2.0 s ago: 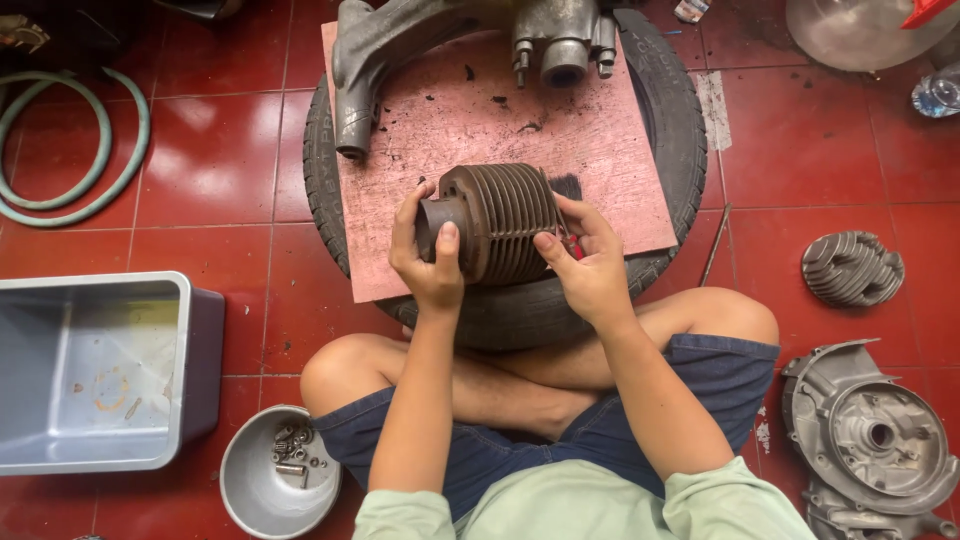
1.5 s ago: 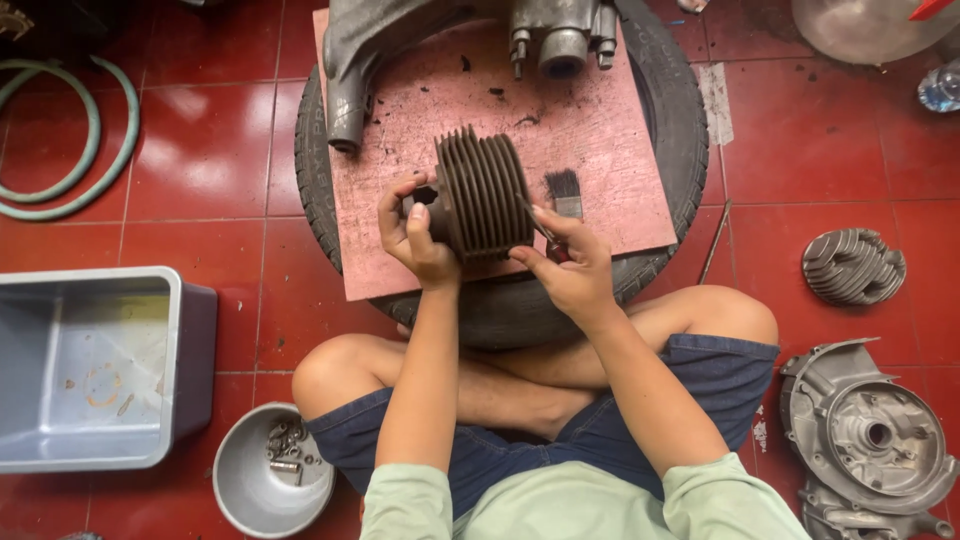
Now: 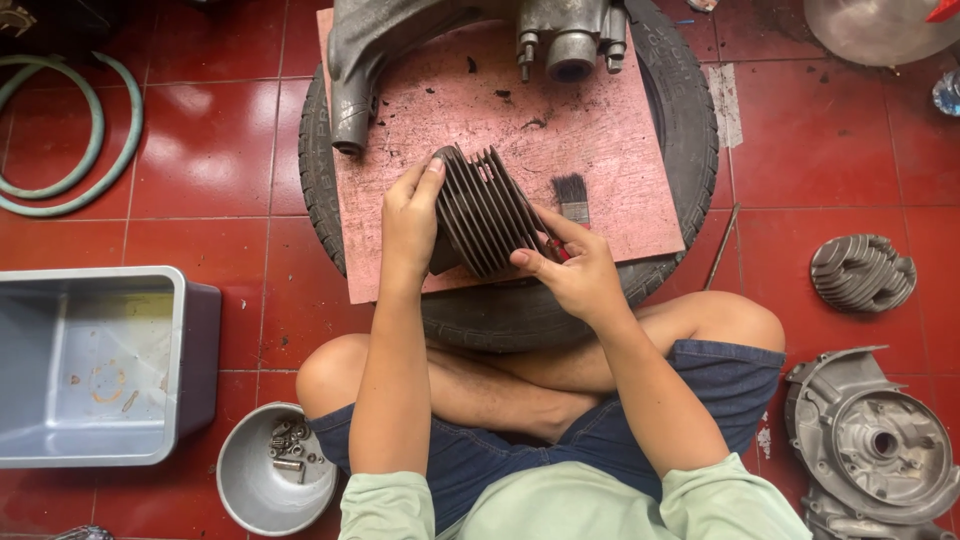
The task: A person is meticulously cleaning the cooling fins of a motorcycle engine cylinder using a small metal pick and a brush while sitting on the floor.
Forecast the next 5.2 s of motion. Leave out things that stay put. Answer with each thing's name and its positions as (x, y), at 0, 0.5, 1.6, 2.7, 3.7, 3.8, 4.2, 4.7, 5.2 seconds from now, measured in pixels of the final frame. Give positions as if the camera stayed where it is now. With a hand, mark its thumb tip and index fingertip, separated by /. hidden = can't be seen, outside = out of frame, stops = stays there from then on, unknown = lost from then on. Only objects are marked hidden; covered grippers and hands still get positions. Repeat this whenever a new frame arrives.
finned engine cylinder: (483, 212) (477, 188) (491, 195) (492, 199) (494, 197) (492, 197) (487, 198) (496, 164) (489, 215)
red-handled metal pick: (558, 245) hidden (563, 280) (481, 153) (492, 146) (491, 151) (481, 132) (514, 83) (530, 123)
left hand: (441, 167)/(448, 170) (436, 171)/(435, 138) (448, 202)/(437, 152) (450, 186)/(434, 147) (455, 184)/(438, 144) (453, 181)/(437, 140) (458, 159)/(461, 130) (549, 207)/(453, 144) (475, 275)/(458, 174)
right hand: (513, 256)/(523, 204) (526, 236)/(535, 182) (523, 300)/(536, 231) (452, 147)/(478, 151) (459, 133)/(486, 155) (459, 133)/(486, 153) (440, 126)/(484, 136) (464, 71)/(506, 102) (478, 115)/(524, 160)

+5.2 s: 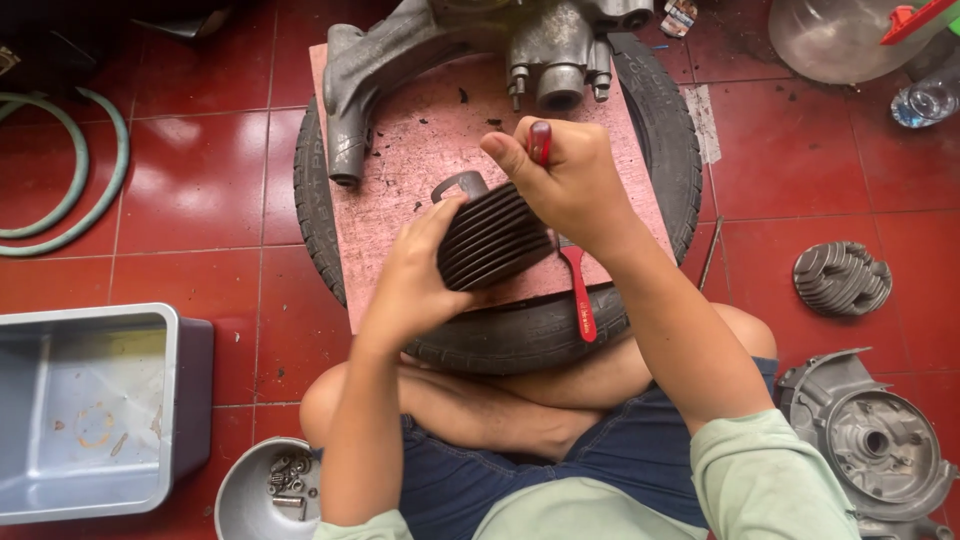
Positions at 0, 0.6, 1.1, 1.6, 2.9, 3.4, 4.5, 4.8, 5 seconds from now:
finned engine cylinder: (490, 234) (527, 243) (504, 237) (487, 217) (479, 208) stops
red-handled metal pick: (538, 147) (585, 187) (587, 278) (516, 302) (499, 174) (510, 187) (495, 210) (498, 209) (508, 218)
left hand: (478, 294)/(459, 194) (517, 214)/(521, 204) (498, 175)/(503, 174) (466, 186)/(464, 165) (436, 170)/(444, 141) (432, 169)/(437, 138) (439, 169)/(446, 139) stops
right hand: (488, 140)/(531, 183) (544, 179)/(557, 216) (569, 272)/(541, 263) (493, 305)/(493, 269) (450, 167)/(462, 196) (467, 187)/(486, 196) (464, 199)/(477, 211) (469, 199)/(485, 215) (474, 205)/(488, 225)

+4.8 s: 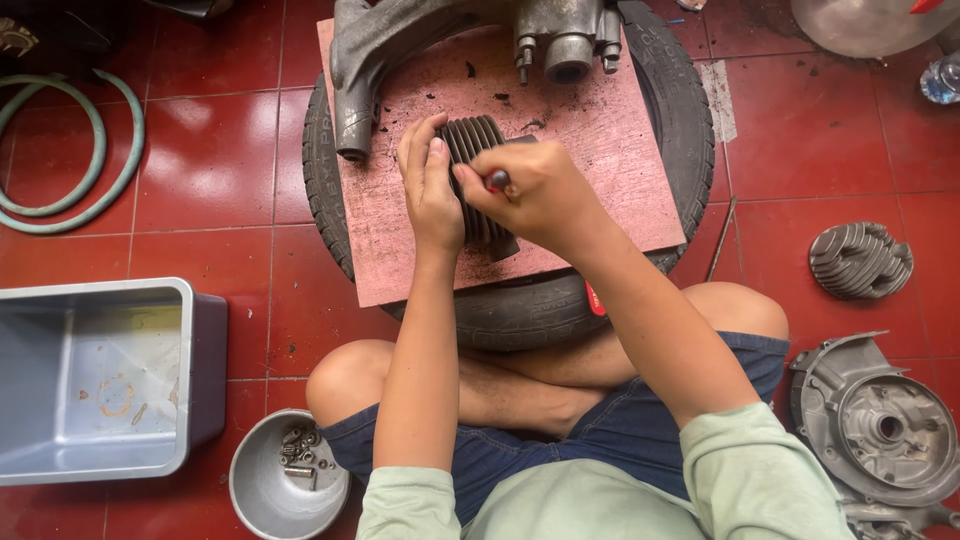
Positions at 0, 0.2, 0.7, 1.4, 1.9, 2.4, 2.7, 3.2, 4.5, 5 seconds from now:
red-handled metal pick: (495, 181) (505, 190) (515, 217) (518, 192) (486, 183) (498, 184) (496, 183) (462, 131) (494, 190) (497, 201)
right hand: (466, 171)/(482, 188) (471, 176)/(486, 197) (486, 197)/(497, 218) (478, 180)/(499, 204) (463, 175)/(488, 198) (467, 176)/(487, 202) (465, 172)/(488, 198) (447, 144)/(474, 169) (467, 180)/(497, 209) (468, 186)/(498, 214)

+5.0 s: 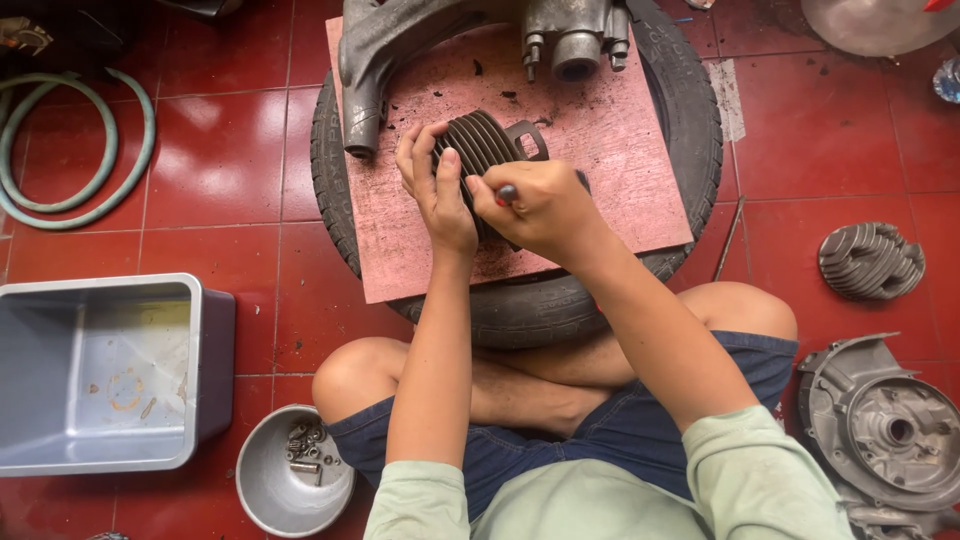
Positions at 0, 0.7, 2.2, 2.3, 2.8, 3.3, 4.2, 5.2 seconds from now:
red-handled metal pick: (504, 197) (493, 193) (518, 203) (510, 210) (495, 187) (486, 163) (516, 209) (488, 181)
left hand: (454, 152)/(449, 126) (441, 151)/(447, 123) (445, 157)/(429, 120) (447, 156)/(431, 120) (448, 153)/(440, 116) (446, 155)/(443, 118) stops
right hand: (475, 181)/(505, 210) (466, 182)/(491, 205) (482, 193)/(500, 215) (481, 196)/(502, 217) (468, 173)/(485, 197) (457, 160)/(478, 186) (484, 192)/(493, 215) (459, 176)/(487, 206)

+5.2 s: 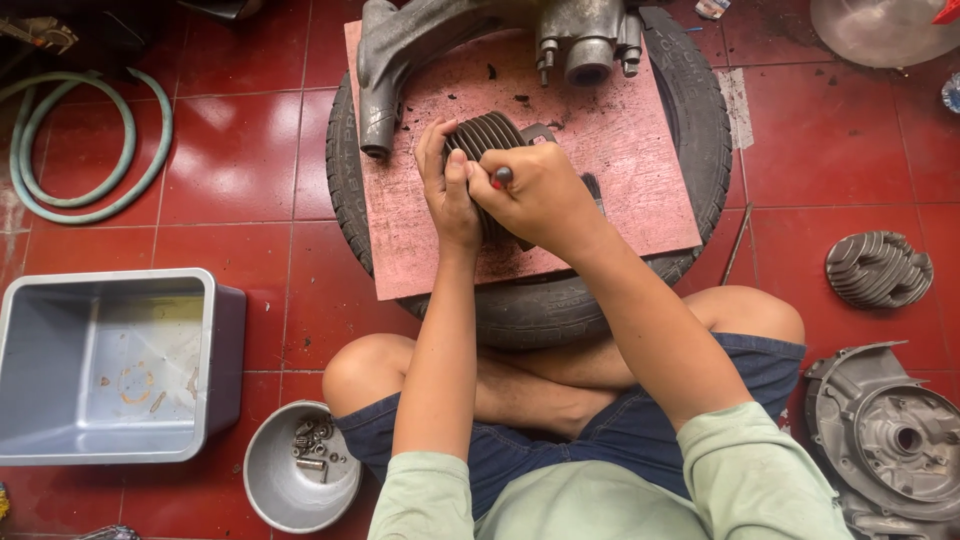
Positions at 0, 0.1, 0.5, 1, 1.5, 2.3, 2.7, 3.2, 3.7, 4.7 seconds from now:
red-handled metal pick: (499, 177) (491, 170) (467, 133) (458, 124) (457, 125) (489, 163) (463, 138) (484, 140) (498, 166) (511, 195)
right hand: (472, 171)/(498, 202) (464, 164)/(495, 190) (453, 141)/(488, 172) (455, 142)/(471, 171) (450, 137)/(483, 167) (449, 163)/(476, 189) (434, 128)/(467, 173) (442, 122)/(472, 175) (457, 146)/(486, 193) (484, 169)/(505, 210)

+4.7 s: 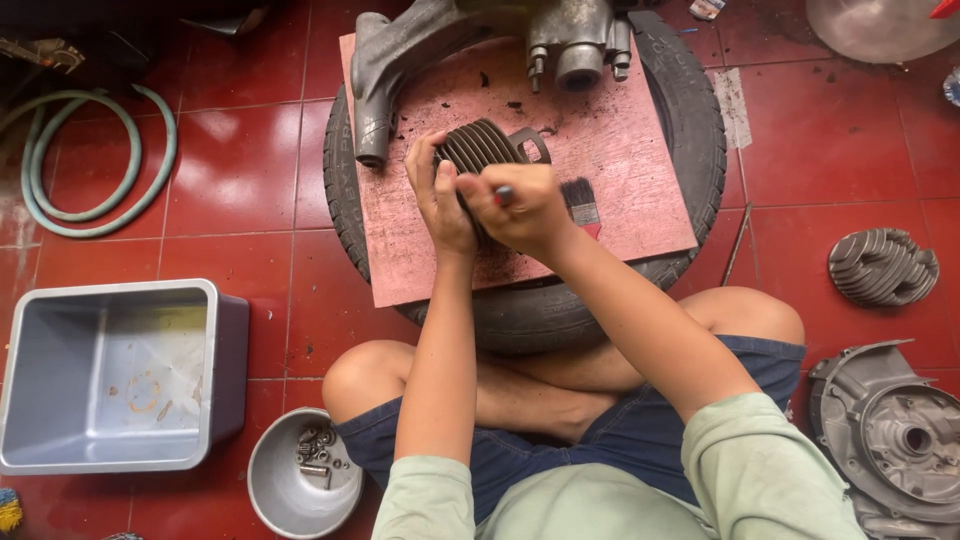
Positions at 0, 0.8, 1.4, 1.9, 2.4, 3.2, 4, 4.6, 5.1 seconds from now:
finned engine cylinder: (486, 180) (486, 177) (485, 180) (491, 183) (489, 184) (487, 186) (493, 190) (487, 199) (505, 197)
red-handled metal pick: (501, 197) (514, 198) (532, 199) (550, 185) (509, 183) (544, 161) (509, 151) (528, 130) (566, 127)
left hand: (451, 159)/(448, 130) (453, 160)/(446, 130) (455, 163)/(446, 132) (455, 158)/(454, 122) (445, 148)/(449, 124) (448, 148)/(447, 126) (456, 150)/(451, 128) (490, 142)/(476, 140) (498, 172)/(475, 189)
right hand: (473, 172)/(496, 212) (476, 184)/(502, 218) (496, 178)/(516, 212) (516, 163)/(515, 190) (478, 170)/(505, 193) (501, 146)/(534, 185) (475, 129)/(504, 166) (489, 126)/(529, 150) (526, 105)/(534, 135)

